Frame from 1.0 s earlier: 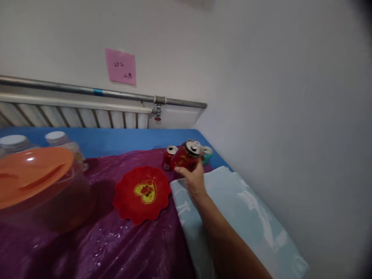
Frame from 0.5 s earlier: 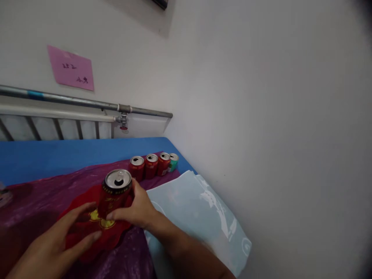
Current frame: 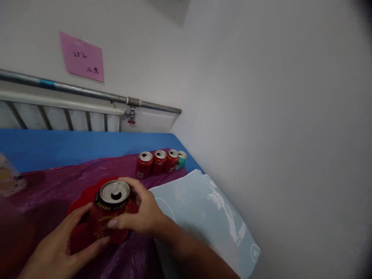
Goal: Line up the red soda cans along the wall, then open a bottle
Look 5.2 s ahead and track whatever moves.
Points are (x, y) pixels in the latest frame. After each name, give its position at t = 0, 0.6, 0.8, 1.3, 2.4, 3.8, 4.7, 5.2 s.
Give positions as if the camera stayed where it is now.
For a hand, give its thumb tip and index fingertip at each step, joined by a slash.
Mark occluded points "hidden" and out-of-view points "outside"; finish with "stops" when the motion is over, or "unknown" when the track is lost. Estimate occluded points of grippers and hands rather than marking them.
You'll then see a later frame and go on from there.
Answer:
red soda can with black rim: (110, 209) (134, 161) (130, 162) (120, 170) (117, 169) stops
clear plastic bottle: (9, 177) (9, 177) (9, 177) (9, 177) (9, 177) (42, 230) (100, 202) (102, 201)
red scalloped plate: (90, 213) (100, 210) (93, 217) (81, 232) (39, 264) stops
right hand: (102, 230)/(118, 179) (128, 167)/(141, 144) (124, 167)/(135, 146) (116, 176)/(122, 156) (121, 181)/(119, 176) (92, 224)/(90, 189) (105, 212)/(99, 182) (105, 211)/(101, 180)

